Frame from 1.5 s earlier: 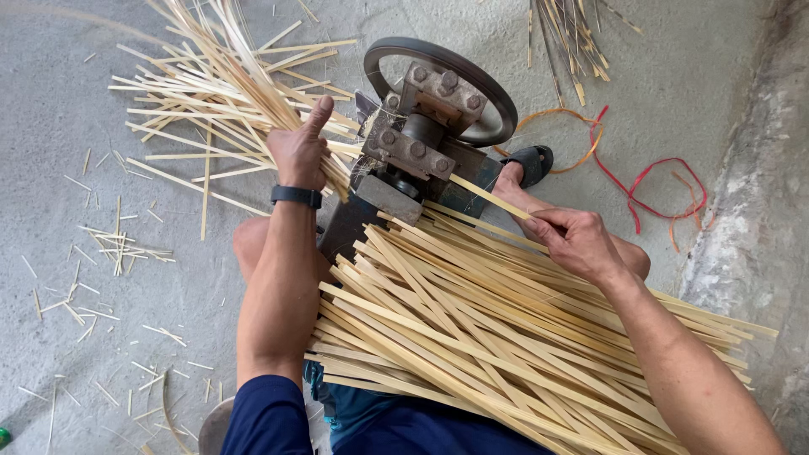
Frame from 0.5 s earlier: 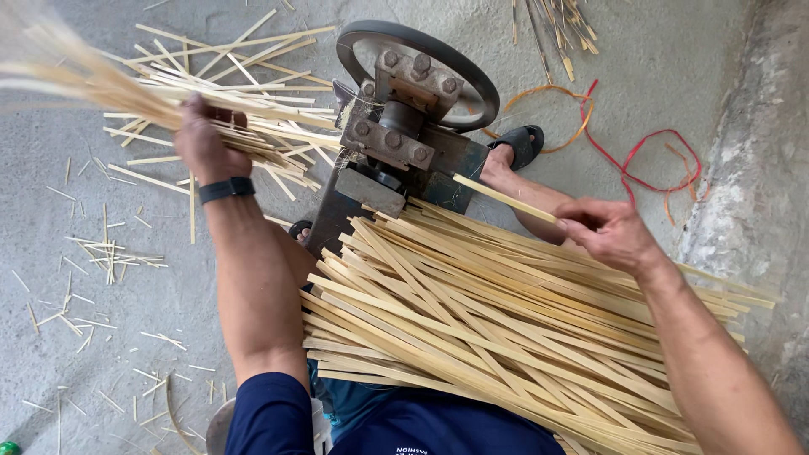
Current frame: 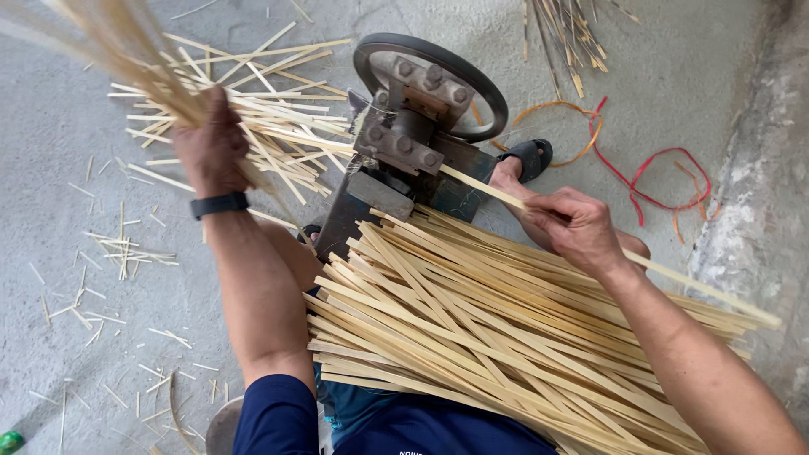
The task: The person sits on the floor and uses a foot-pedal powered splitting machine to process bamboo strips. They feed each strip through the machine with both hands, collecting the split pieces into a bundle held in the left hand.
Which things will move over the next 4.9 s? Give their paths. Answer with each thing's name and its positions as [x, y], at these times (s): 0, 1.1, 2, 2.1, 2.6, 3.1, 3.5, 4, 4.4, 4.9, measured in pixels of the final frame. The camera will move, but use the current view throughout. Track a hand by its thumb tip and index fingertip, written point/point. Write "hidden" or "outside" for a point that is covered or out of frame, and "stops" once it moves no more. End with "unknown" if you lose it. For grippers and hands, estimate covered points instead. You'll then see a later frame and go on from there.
bundle of thin split bamboo strips: [158, 76] hidden [155, 362] [175, 347] stops
flat bamboo strip: hidden hidden hidden hidden [566, 199] [619, 243] [640, 228] [478, 166] [240, 210] hidden
flat bamboo strip: hidden hidden hidden hidden hidden hidden hidden hidden [611, 231] [538, 193]
right hand: [530, 217]/[528, 200] [505, 220]/[505, 217] [516, 213]/[514, 207] [524, 214]/[524, 208] [587, 215]/[582, 210] [603, 239]/[603, 228] [567, 203]/[568, 190] [569, 232]/[571, 221] [607, 230]/[602, 219] [555, 216]/[553, 196]

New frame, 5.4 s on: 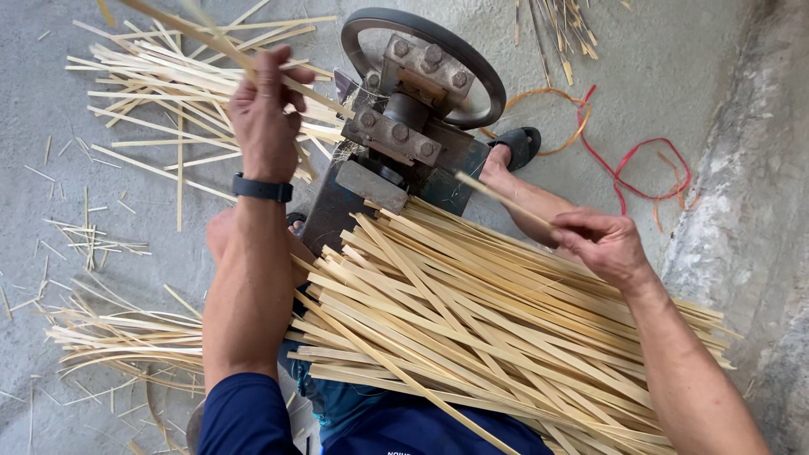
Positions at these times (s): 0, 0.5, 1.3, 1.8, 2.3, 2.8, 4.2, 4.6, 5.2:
bundle of thin split bamboo strips: [234, 53] [260, 84] [214, 74] [268, 81] [264, 67] [246, 73] [275, 68] [223, 67] [242, 67]
flat bamboo strip: [575, 240] [512, 195] hidden hidden hidden hidden hidden hidden hidden
flat bamboo strip: hidden hidden [600, 245] [494, 193] [253, 50] hidden hidden hidden hidden
flat bamboo strip: hidden hidden hidden hidden [531, 244] [607, 248] hidden hidden hidden
flat bamboo strip: hidden hidden hidden hidden hidden hidden [485, 187] [271, 77] hidden
left hand: [262, 57]/[286, 54] [293, 67]/[305, 73] [196, 58]/[240, 58] [311, 77]/[313, 70] [289, 67]/[315, 69] [271, 67]/[294, 79] [314, 70]/[334, 80] [250, 55]/[277, 58] [291, 72]/[299, 77]
right hand: [551, 233]/[551, 222] [511, 206]/[509, 185] [573, 237]/[571, 232] [529, 210]/[527, 203] [517, 243]/[513, 238] [497, 199]/[497, 187] [515, 233]/[512, 221] [526, 249]/[523, 242] [517, 213]/[514, 197]

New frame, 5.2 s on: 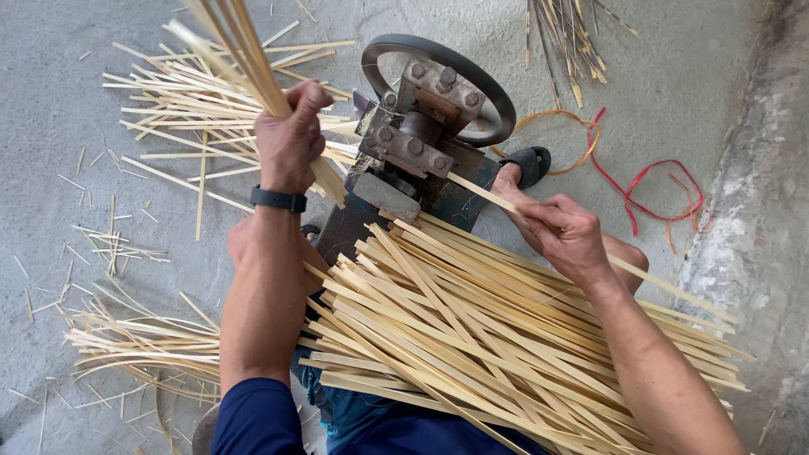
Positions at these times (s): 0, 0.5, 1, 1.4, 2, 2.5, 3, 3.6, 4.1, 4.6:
bundle of thin split bamboo strips: [265, 82] [286, 83] [211, 87] [233, 80] [247, 75] [234, 56] [251, 61] outside [129, 340] [157, 330]
flat bamboo strip: [588, 246] [319, 94] hidden hidden hidden hidden hidden hidden hidden hidden
flat bamboo strip: hidden hidden [588, 246] [596, 254] [589, 230] [627, 176] [622, 155] hidden hidden hidden
flat bamboo strip: hidden hidden [569, 237] [571, 241] [589, 258] [589, 258] [589, 258] [589, 258] [546, 238] [574, 221]
left hand: [311, 86]/[317, 91] [320, 81]/[341, 84] [241, 78]/[272, 82] [260, 79]/[289, 82] [265, 79]/[291, 87] [257, 85]/[281, 95] [288, 92]/[322, 104] [47, 300]/[63, 294] [188, 330]/[144, 375] [239, 109]/[221, 92]
right hand: [527, 223]/[523, 207] [535, 267]/[530, 262] [565, 238]/[562, 230] [558, 238]/[558, 232] [600, 229]/[589, 220] [645, 200]/[627, 192] [626, 144]/[623, 138] [500, 208]/[503, 188] [562, 234]/[563, 231] [599, 229]/[599, 226]

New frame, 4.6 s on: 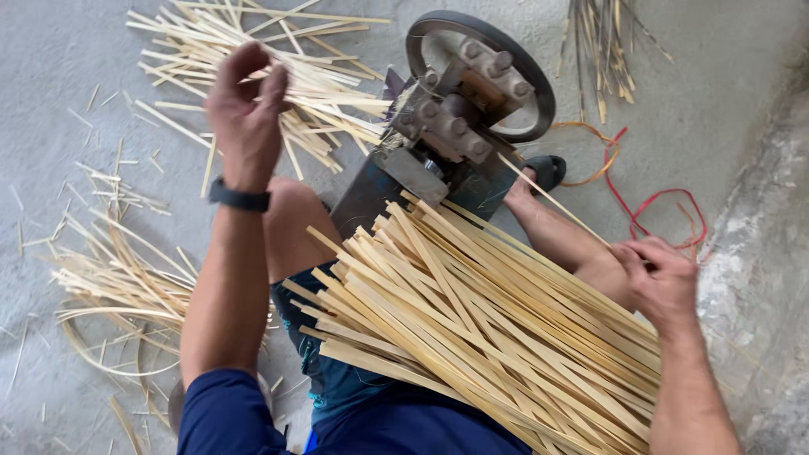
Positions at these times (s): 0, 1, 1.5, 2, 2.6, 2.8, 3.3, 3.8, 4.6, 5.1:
bundle of thin split bamboo strips: hidden hidden hidden [350, 52] [280, 45] [305, 28] [341, 59] [299, 38] [329, 59] [329, 59]
flat bamboo strip: [594, 235] [413, 105] hidden hidden hidden hidden hidden hidden hidden hidden
flat bamboo strip: hidden hidden [650, 272] [508, 187] hidden hidden hidden hidden hidden hidden
flat bamboo strip: hidden hidden hidden hidden [588, 265] [648, 276] [510, 200] [322, 55] hidden hidden
flat bamboo strip: hidden hidden hidden hidden hidden hidden hidden hidden [555, 229] [349, 55]
left hand: [277, 74]/[260, 54] [387, 73]/[396, 64] [329, 51]/[338, 59] [384, 64]/[396, 66] [292, 41]/[322, 39] [320, 45]/[343, 49] [375, 67]/[386, 77] [329, 50]/[351, 54] [382, 77]/[384, 80] [365, 62]/[376, 61]
right hand: [616, 247]/[616, 243] [554, 264]/[555, 256] [584, 245]/[591, 230] [555, 264]/[556, 250] [584, 268]/[583, 260] [594, 252]/[597, 241] [559, 246]/[560, 224] [557, 284]/[555, 275] [544, 234]/[547, 214] [563, 272]/[561, 265]

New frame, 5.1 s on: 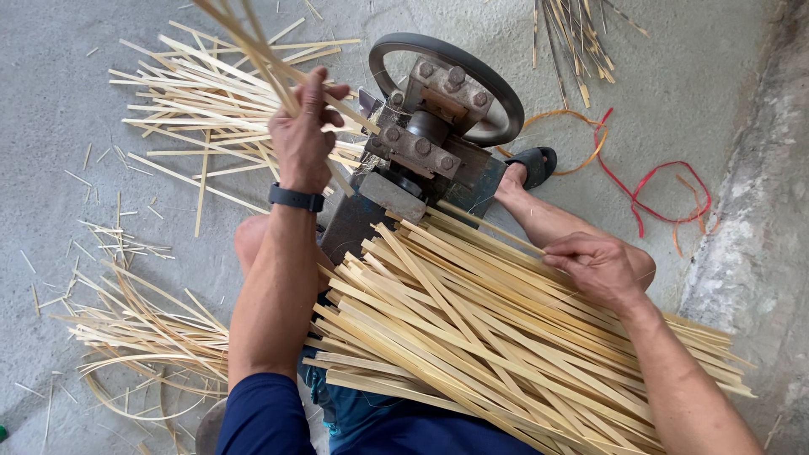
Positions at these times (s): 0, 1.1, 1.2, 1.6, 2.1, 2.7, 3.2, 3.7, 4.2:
bundle of thin split bamboo strips: [278, 82] [256, 70] [254, 71] [199, 86] [271, 85] [264, 93] [191, 93] [208, 78] [283, 82]
flat bamboo strip: [556, 259] [277, 82] [270, 77] hidden hidden hidden hidden hidden hidden
flat bamboo strip: hidden hidden hidden [567, 241] [511, 214] hidden hidden hidden hidden
flat bamboo strip: hidden hidden hidden hidden hidden hidden [585, 242] [622, 246] [496, 203]
left hand: [312, 80]/[327, 77] [300, 82]/[314, 93] [293, 80]/[312, 90] [232, 80]/[259, 84] [325, 92]/[322, 92] [309, 102]/[317, 111] [208, 76]/[240, 67] [202, 75]/[231, 82] [326, 88]/[329, 88]
right hand: [548, 258]/[547, 251] [523, 266]/[522, 256] [530, 269]/[526, 264] [553, 240]/[553, 231] [526, 232]/[525, 214] [528, 268]/[525, 265] [569, 231]/[566, 226] [568, 213]/[568, 207] [500, 208]/[501, 198]

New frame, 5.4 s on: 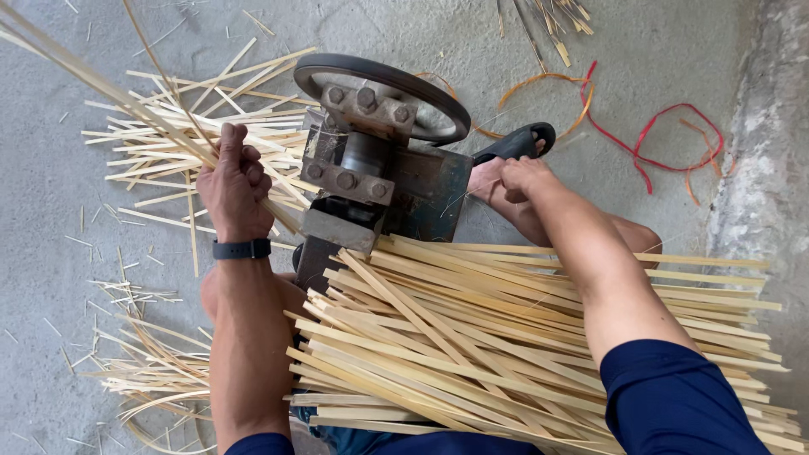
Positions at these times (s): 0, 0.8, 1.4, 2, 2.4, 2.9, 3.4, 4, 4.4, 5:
bundle of thin split bamboo strips: [177, 133] [182, 123] [176, 133] [189, 126] [180, 121] [145, 129] [176, 121] [146, 128] [131, 131] [180, 121]
flat bamboo strip: hidden [601, 142] [621, 215] [441, 191] [189, 125] hidden hidden hidden hidden hidden
flat bamboo strip: hidden hidden hidden hidden [561, 245] [594, 236] [479, 207] hidden hidden hidden
flat bamboo strip: hidden hidden hidden hidden hidden hidden hidden [566, 264] [598, 261] [468, 202]
flat bamboo strip: hidden hidden hidden hidden hidden hidden hidden hidden [551, 266] [520, 245]
left hand: [228, 126]/[241, 134] [232, 122]/[242, 131] [219, 121]/[239, 127] [236, 129]/[255, 129] [212, 124]/[240, 124] [207, 130]/[224, 129] [233, 131]/[253, 134] [182, 126]/[216, 123] [167, 132]/[209, 126] [233, 129]/[253, 126]
right hand: [502, 196]/[499, 184] [538, 174]/[530, 170] [586, 215]/[587, 202] [514, 236]/[512, 210] [549, 249]/[548, 241] [519, 223]/[514, 212] [509, 229]/[502, 208] [533, 260]/[532, 253] [527, 228]/[523, 215] [508, 245]/[512, 234]

